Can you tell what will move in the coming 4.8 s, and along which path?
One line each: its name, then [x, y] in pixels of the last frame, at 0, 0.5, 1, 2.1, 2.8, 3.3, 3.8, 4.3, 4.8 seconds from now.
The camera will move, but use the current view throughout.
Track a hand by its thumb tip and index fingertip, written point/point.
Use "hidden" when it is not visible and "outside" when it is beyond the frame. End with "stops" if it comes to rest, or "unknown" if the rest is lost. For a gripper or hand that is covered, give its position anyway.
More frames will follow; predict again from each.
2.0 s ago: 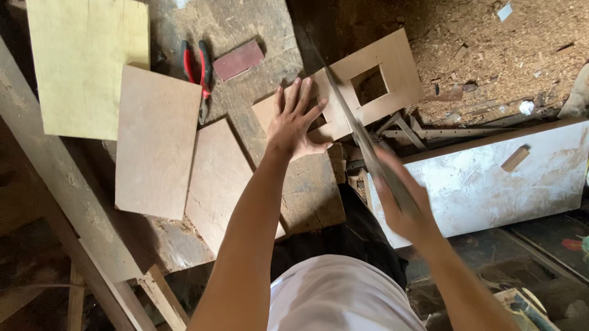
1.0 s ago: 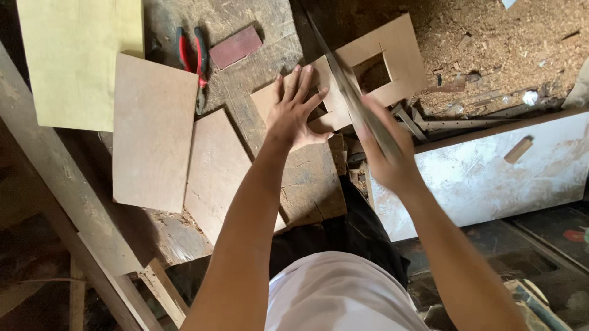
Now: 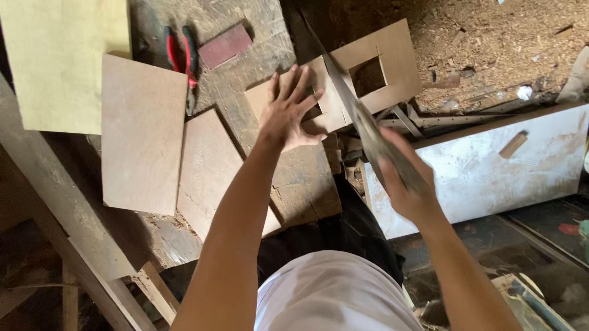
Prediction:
hand saw with wooden handle: [362, 118] [376, 145] [361, 119] [345, 83] [346, 89] [386, 156] [379, 153] [345, 78] [384, 150]
left hand: [322, 147]/[324, 91] [327, 145]/[326, 89] [330, 143]/[325, 88] [327, 141]/[322, 86] [325, 139]/[320, 85] [326, 139]/[322, 85] [329, 139]/[324, 86] stops
right hand: [382, 160]/[385, 131] [394, 196]/[399, 167] [379, 165]/[383, 136] [352, 120]/[353, 90] [348, 122]/[351, 91] [405, 202]/[411, 170] [389, 196]/[392, 163] [344, 98]/[343, 70] [407, 197]/[410, 164]

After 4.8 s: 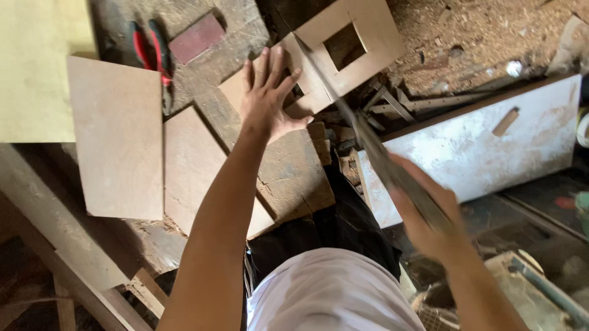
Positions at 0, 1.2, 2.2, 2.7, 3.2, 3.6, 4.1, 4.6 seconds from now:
hand saw with wooden handle: [366, 140] [355, 135] [340, 101] [366, 140] [330, 67] [359, 109] [366, 137] [331, 67]
left hand: [313, 126]/[300, 71] [312, 122]/[299, 70] [313, 132]/[308, 73] [315, 126]/[307, 70] [315, 130]/[308, 71] [312, 131]/[308, 72] [317, 127]/[312, 71] [316, 132]/[313, 73]
right hand: [392, 186]/[394, 152] [370, 172]/[370, 134] [357, 144]/[356, 112] [375, 183]/[380, 146] [332, 98]/[329, 63] [374, 141]/[374, 106] [382, 184]/[383, 149] [338, 97]/[335, 70]

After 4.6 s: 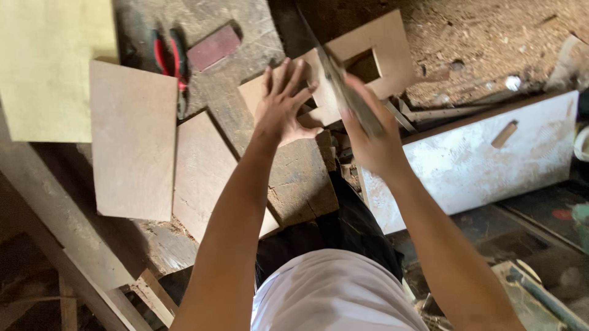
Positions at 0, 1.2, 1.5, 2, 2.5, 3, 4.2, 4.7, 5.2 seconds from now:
hand saw with wooden handle: [337, 80] [336, 77] [357, 117] [333, 77] [376, 147] [366, 131] [354, 129] [349, 135] [345, 130]
plywood panel with two square cutouts: [329, 80] [323, 79] [328, 76] [324, 80] [327, 80] [331, 76] [340, 113] [342, 124] [333, 124]
left hand: [319, 141]/[318, 85] [319, 137]/[314, 83] [319, 137]/[314, 81] [316, 138]/[314, 80] [319, 137]/[315, 82] [319, 138]/[318, 82] [313, 128]/[303, 101] [321, 177]/[310, 115] [318, 170]/[304, 113]
right hand: [343, 109]/[340, 83] [345, 103]/[341, 77] [366, 156]/[367, 123] [338, 107]/[339, 77] [393, 186]/[394, 154] [379, 167]/[380, 132] [350, 164]/[359, 132] [343, 172]/[349, 140] [354, 169]/[361, 137]

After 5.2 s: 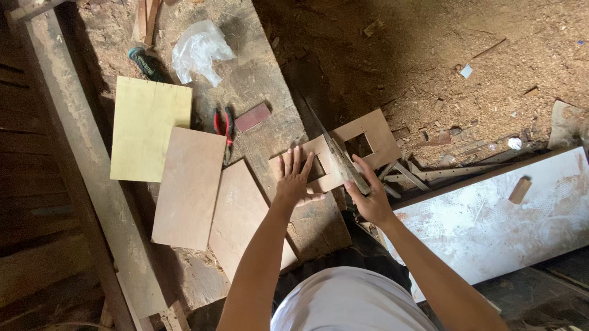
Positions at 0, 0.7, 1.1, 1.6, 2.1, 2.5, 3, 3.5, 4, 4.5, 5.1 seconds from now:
hand saw with wooden handle: [338, 154] [334, 143] [347, 159] [336, 140] [343, 145] [352, 160] [336, 135] [337, 131] [332, 107] [331, 102] [350, 132]
plywood panel with two square cutouts: [336, 160] [337, 155] [335, 156] [337, 152] [336, 150] [337, 151] [337, 148] [335, 145] [334, 130] stops
left hand: [325, 200]/[311, 152] [327, 194]/[312, 150] [329, 194]/[312, 149] [327, 193]/[312, 147] [327, 192]/[312, 145] [328, 192]/[312, 143] [329, 190]/[311, 140] [333, 168]/[306, 132] [333, 166]/[316, 122] [333, 164]/[324, 124] [332, 163]/[325, 125]
right hand: [348, 184]/[352, 159] [340, 166]/[341, 146] [361, 186]/[362, 164] [341, 160]/[341, 139] [356, 169]/[355, 146] [365, 186]/[364, 162] [342, 155]/[342, 131] [341, 155]/[342, 132] [338, 127]/[340, 105] [337, 123]/[338, 102] [364, 165]/[365, 145]

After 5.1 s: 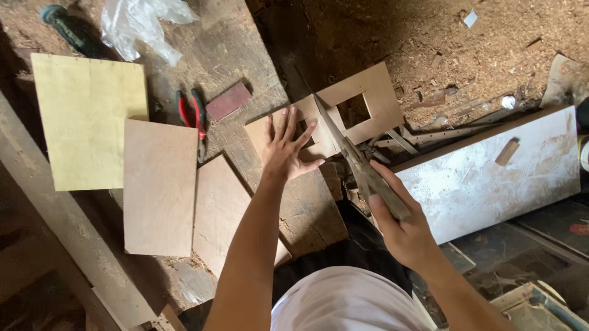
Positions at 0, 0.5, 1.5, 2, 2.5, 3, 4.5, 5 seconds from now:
hand saw with wooden handle: [352, 154] [339, 139] [349, 151] [367, 180] [344, 136] [327, 111] [346, 148] [327, 112]
plywood panel with two square cutouts: [327, 123] [323, 121] [323, 118] [322, 116] [324, 114] stops
right hand: [370, 199]/[370, 169] [348, 167]/[345, 148] [366, 189]/[365, 164] [384, 225]/[387, 192] [358, 166]/[356, 140] [335, 138]/[335, 115] [359, 178]/[357, 153] [331, 138]/[332, 118]

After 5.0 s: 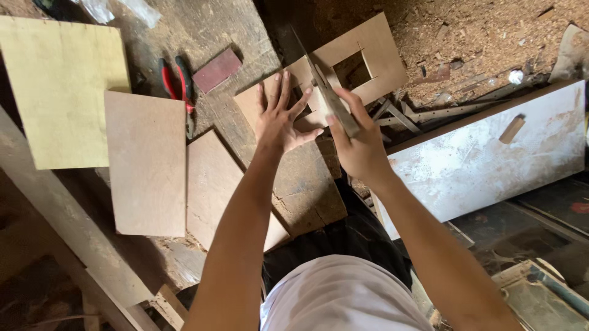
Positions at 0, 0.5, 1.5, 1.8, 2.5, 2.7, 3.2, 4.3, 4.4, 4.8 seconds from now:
hand saw with wooden handle: [326, 89] [347, 120] [356, 143] [346, 127] [349, 148] [339, 132] [355, 170] [319, 108] [331, 137] [337, 138]
plywood panel with two square cutouts: [322, 88] [322, 93] [326, 91] [323, 92] [329, 125] [326, 122] [326, 118] [325, 110] [318, 109] [322, 112]
left hand: [323, 139]/[311, 90] [323, 139]/[313, 92] [325, 139]/[315, 91] [324, 141]/[313, 91] [324, 173]/[316, 121] [323, 172]/[317, 123] [324, 165]/[315, 121] [326, 160]/[313, 114] stops
right hand: [330, 117]/[332, 96] [366, 156]/[368, 130] [376, 191]/[376, 162] [354, 158]/[355, 129] [373, 198]/[373, 168] [351, 159]/[347, 140] [376, 215]/[374, 190] [323, 135]/[320, 116] [338, 167]/[331, 144] [350, 165]/[346, 147]

